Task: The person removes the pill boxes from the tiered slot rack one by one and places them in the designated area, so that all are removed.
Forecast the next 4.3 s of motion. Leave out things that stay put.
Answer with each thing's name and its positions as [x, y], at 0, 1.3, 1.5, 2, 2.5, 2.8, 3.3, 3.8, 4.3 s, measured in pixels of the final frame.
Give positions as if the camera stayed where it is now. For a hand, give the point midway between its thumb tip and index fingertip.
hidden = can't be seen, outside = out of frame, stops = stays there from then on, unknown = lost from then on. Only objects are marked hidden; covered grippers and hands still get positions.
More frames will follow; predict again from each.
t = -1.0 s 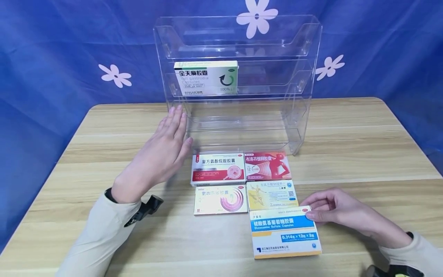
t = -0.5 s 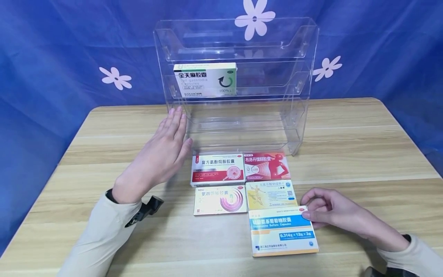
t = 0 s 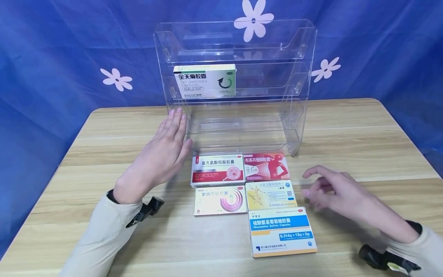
white and green pill box: [205, 82] [205, 82] [205, 82] [205, 82] [205, 82] [206, 81] [206, 77] [207, 72] [211, 70]
right hand: [293, 186] [240, 73] [236, 73] [226, 74] [221, 73] [219, 72] [221, 70] [224, 66] [230, 67]

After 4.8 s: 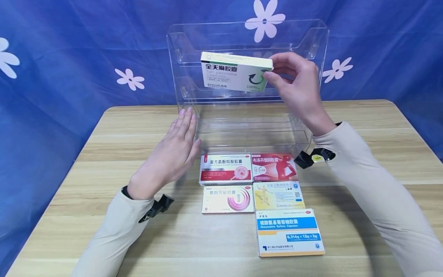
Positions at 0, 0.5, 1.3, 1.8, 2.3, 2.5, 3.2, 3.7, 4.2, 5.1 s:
white and green pill box: [236, 72] [243, 77] [246, 85] [243, 94] [244, 106] [245, 113] [236, 174] [226, 210] [228, 231] [229, 230]
right hand: [255, 66] [262, 72] [266, 81] [265, 91] [267, 102] [268, 109] [255, 167] [241, 203] [240, 219] [228, 228]

